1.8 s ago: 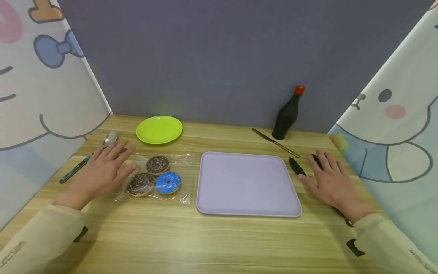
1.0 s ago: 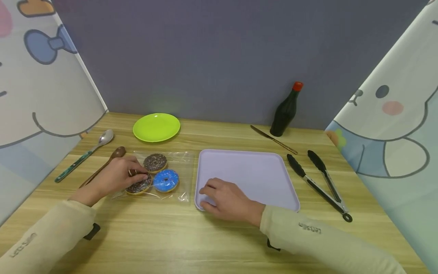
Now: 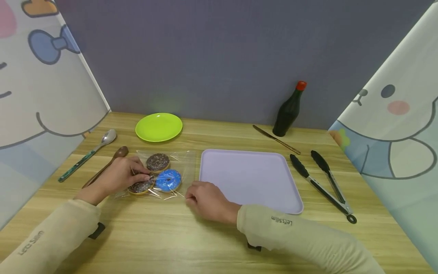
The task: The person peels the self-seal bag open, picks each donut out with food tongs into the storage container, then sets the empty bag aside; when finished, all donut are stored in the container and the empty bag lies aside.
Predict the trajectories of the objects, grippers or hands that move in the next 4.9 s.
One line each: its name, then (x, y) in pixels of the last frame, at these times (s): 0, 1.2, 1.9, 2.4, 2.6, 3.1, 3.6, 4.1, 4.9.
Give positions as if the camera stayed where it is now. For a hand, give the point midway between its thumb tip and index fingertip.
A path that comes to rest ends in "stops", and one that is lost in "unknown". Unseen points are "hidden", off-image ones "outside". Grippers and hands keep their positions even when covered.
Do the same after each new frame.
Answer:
right hand: (185, 205) (190, 198) (199, 197) (190, 190) (182, 188) (184, 188) (191, 186) (198, 184) (181, 185)

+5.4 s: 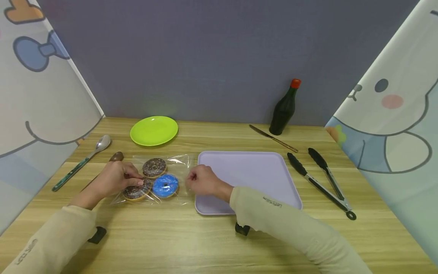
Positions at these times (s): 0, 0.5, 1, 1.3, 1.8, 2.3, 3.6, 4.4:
right hand: (185, 186) (197, 183) (196, 180) (184, 175) (185, 172) (191, 170) (183, 164) (193, 162)

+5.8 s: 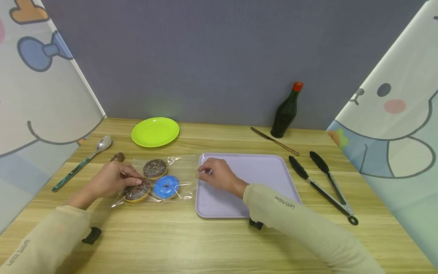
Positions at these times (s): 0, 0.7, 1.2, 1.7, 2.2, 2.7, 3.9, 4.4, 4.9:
right hand: (196, 176) (194, 186) (194, 187) (195, 189) (196, 190) (195, 190) (200, 184) (254, 186) (309, 186)

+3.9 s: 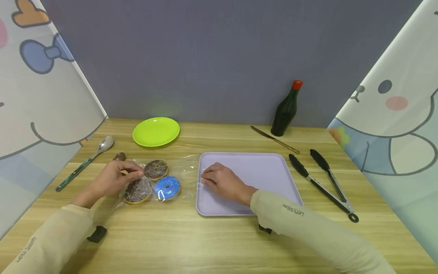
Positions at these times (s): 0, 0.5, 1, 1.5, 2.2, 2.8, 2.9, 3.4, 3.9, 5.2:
black-tipped metal food tongs: (323, 183) (323, 183) (323, 183) (325, 186) (324, 185) (323, 182) (321, 181) (289, 181) (258, 181) (219, 180)
right hand: (200, 182) (253, 184) (308, 184) (332, 186) (332, 188) (331, 184) (328, 184) (296, 186) (262, 187) (222, 182)

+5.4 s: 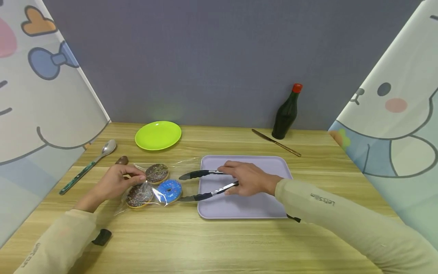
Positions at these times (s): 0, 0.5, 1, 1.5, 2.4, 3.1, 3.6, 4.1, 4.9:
blue frosted donut: (169, 191) (169, 191) (168, 192) (169, 189) (205, 176) (219, 173) stops
black-tipped metal food tongs: (218, 182) (214, 183) (213, 183) (214, 183) (248, 179) (259, 179) (258, 180) (254, 178) (227, 187)
right hand: (220, 184) (215, 184) (214, 185) (217, 185) (254, 184) (266, 184) (266, 185) (260, 184) (232, 193)

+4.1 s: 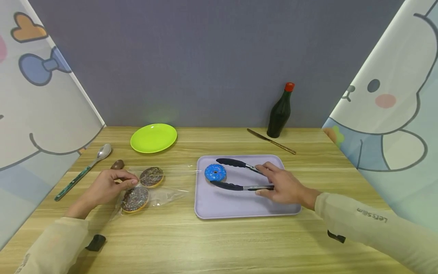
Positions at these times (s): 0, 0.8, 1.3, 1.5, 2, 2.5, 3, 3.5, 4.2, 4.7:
chocolate sprinkled donut: (152, 177) (152, 177) (152, 177) (152, 177) (152, 177) (152, 177) (152, 177) (151, 178) (165, 184) (182, 184)
black-tipped metal food tongs: (249, 177) (223, 187) (213, 188) (211, 187) (196, 185) (189, 186) (188, 186) (186, 185) (205, 193) (222, 195)
right hand: (255, 183) (228, 192) (215, 192) (212, 192) (199, 190) (191, 191) (190, 190) (189, 190) (208, 198) (228, 201)

